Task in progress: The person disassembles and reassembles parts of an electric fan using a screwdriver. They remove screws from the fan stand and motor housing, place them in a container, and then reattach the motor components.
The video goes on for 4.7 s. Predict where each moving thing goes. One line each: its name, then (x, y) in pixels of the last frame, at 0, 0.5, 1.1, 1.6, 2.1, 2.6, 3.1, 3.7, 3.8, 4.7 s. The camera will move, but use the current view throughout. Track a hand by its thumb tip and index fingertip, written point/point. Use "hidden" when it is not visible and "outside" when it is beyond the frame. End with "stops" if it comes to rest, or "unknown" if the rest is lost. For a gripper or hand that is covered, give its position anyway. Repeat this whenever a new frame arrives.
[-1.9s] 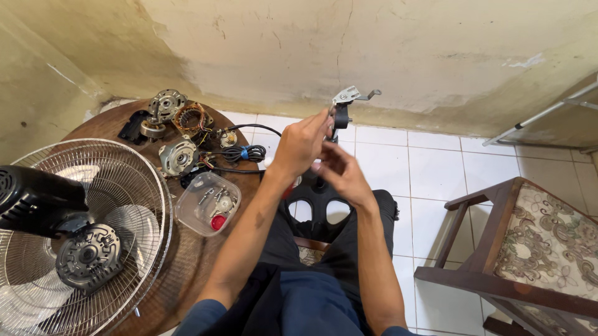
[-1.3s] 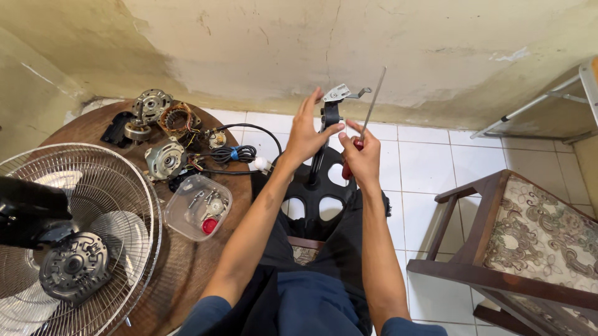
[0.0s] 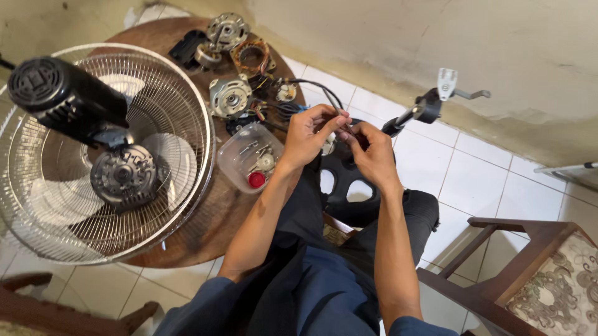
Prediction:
red-handled screwdriver: (349, 133) (333, 135) (343, 141) (352, 147) (305, 140) (284, 147) stops
left hand: (340, 118)/(344, 116) (302, 108)/(309, 99) (309, 115)/(311, 114) (314, 115)/(312, 119) (256, 126)/(253, 116) (247, 152)/(246, 149) (246, 151)/(251, 141) (246, 150)/(249, 133) (246, 153)/(249, 133) (250, 154)/(261, 145)
right hand: (345, 134)/(349, 137) (323, 142)/(331, 144) (339, 137)/(341, 136) (338, 141)/(343, 142) (296, 138)/(300, 137) (280, 147)/(272, 136) stops

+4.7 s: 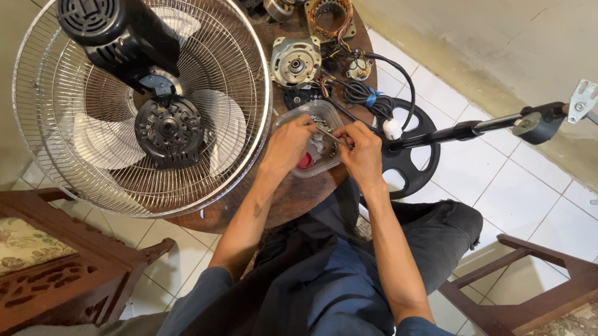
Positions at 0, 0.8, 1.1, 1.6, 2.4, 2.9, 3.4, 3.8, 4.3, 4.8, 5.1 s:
red-handled screwdriver: (342, 143) (347, 144) (353, 146) (399, 166) (523, 220) (506, 174) (558, 183) (509, 198) (498, 187) (484, 195) (484, 203)
black fan stand with metal bracket: (454, 133) (454, 133) (454, 133) (454, 133) (454, 133) (451, 170) (479, 185) (493, 208) stops
long thin metal screw: hidden hidden (329, 135) (377, 149) (479, 186) (486, 173) (492, 161) (486, 164) (490, 160) (477, 157) (483, 157)
left hand: (301, 140)/(316, 133) (326, 147)/(330, 136) (325, 143)/(327, 137) (367, 151)/(382, 135) (462, 174)/(473, 169) (473, 140)/(478, 135) (487, 162)/(490, 155) (484, 162)/(487, 154) (488, 160)/(494, 154) (492, 162)/(497, 154) (495, 161)/(496, 154)
right hand: (340, 140)/(337, 131) (342, 141)/(342, 132) (337, 140)/(341, 129) (379, 153)/(380, 150) (508, 194)/(508, 189) (501, 158)/(531, 156) (529, 174)/(555, 152) (504, 177)/(507, 173) (504, 171)/(504, 165) (486, 177)/(487, 178) (497, 196)/(484, 187)

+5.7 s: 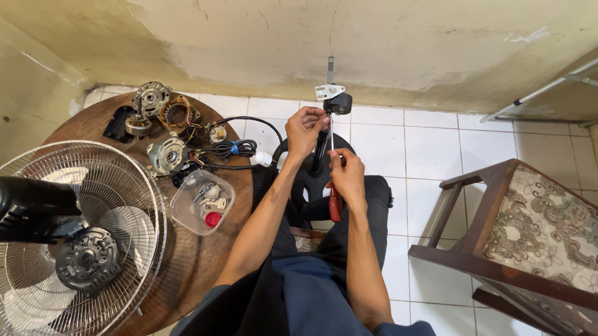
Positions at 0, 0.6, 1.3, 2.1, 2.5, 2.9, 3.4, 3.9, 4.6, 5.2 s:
red-handled screwdriver: (334, 168) (334, 169) (335, 168) (330, 169) (328, 169) (324, 169) stops
left hand: (326, 117)/(323, 112) (321, 117)/(322, 109) (322, 116)/(322, 108) (326, 126)/(332, 128) stops
right hand: (332, 151)/(328, 154) (333, 150)/(328, 152) (333, 151)/(329, 151) (332, 150)/(326, 152) (323, 152)/(326, 159) (324, 153)/(323, 160) (317, 158)/(320, 164) (319, 155)/(318, 163) (321, 154)/(316, 161) (326, 154)/(319, 157)

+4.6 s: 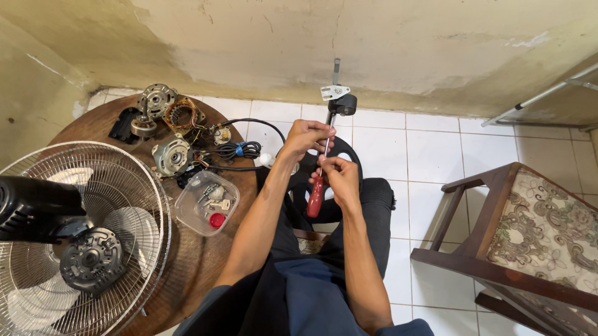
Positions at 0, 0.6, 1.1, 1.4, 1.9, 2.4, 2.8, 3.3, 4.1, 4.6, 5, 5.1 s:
red-handled screwdriver: (322, 167) (325, 167) (326, 168) (327, 168) (327, 169) (319, 168) (327, 167) (325, 167) (328, 166) (324, 166) (281, 157) (270, 158)
left hand: (332, 131)/(332, 131) (329, 132)/(334, 132) (330, 130)/(337, 130) (333, 129)/(334, 131) (328, 130)/(333, 127) (329, 128)/(335, 129) (333, 128)/(335, 130) (329, 129)/(334, 128) (331, 126)/(334, 127) (320, 126)/(327, 123) (245, 121)/(252, 111) (228, 126)/(236, 119)
right hand: (322, 156)/(317, 164) (327, 157)/(320, 159) (328, 151)/(318, 156) (323, 154)/(322, 157) (327, 151)/(318, 156) (323, 154)/(316, 160) (322, 155)/(320, 161) (327, 153)/(316, 159) (329, 152)/(319, 158) (321, 156)/(316, 157) (278, 157)/(276, 156) (267, 159)/(267, 158)

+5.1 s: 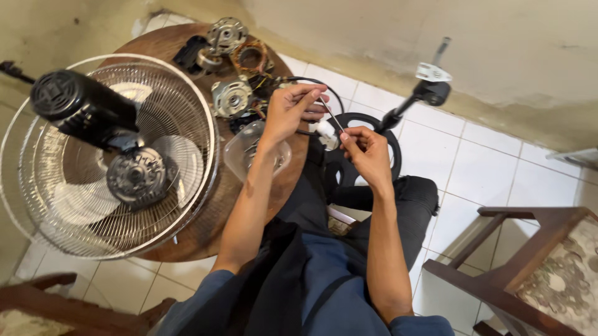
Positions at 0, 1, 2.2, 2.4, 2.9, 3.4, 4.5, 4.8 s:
red-handled screwdriver: (345, 135) (291, 131) (313, 132) (311, 132) (311, 132) (298, 134) (292, 135) (292, 137)
left hand: (318, 90)/(325, 86) (269, 140)/(271, 131) (276, 133)/(283, 127) (278, 134)/(282, 127) (285, 134)/(283, 128) (283, 128)/(283, 122) (268, 139)/(267, 136) (270, 141)/(267, 137)
right hand: (342, 136)/(341, 134) (281, 137)/(289, 132) (304, 129)/(309, 124) (303, 130)/(308, 126) (303, 131)/(308, 126) (287, 131)/(291, 124) (283, 138)/(285, 131) (284, 139)/(284, 133)

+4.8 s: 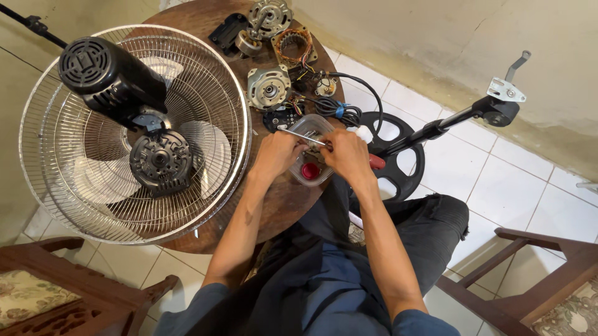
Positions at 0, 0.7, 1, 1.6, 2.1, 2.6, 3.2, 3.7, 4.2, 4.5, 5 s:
red-handled screwdriver: (329, 147) (330, 135) (345, 104) (311, 28) (303, 27) (307, 34) (332, 1) (439, 84) (470, 166) (490, 179) (489, 173)
round metal motor end cover: (270, 17) (270, 17) (270, 17) (270, 27) (282, 30) (280, 32) outside (405, 44) (467, 116) (460, 73) (491, 103)
left hand: (305, 147)/(302, 143) (305, 125)/(298, 140) (274, 55)/(271, 45) (258, 23)/(253, 12) (282, 43)/(274, 12) (281, 37)/(273, 8) outside (379, 28)/outside (440, 112)/(448, 102) (435, 83)/(442, 60) (464, 125)/(476, 104)
right hand: (320, 148)/(321, 141) (326, 137)/(322, 124) (335, 103)/(334, 93) (302, 28)/(306, 24) (296, 29)/(304, 24) (296, 37)/(304, 37) outside (427, 64)/(423, 59) (475, 148)/(450, 145) (491, 157)/(485, 141) (493, 154)/(480, 139)

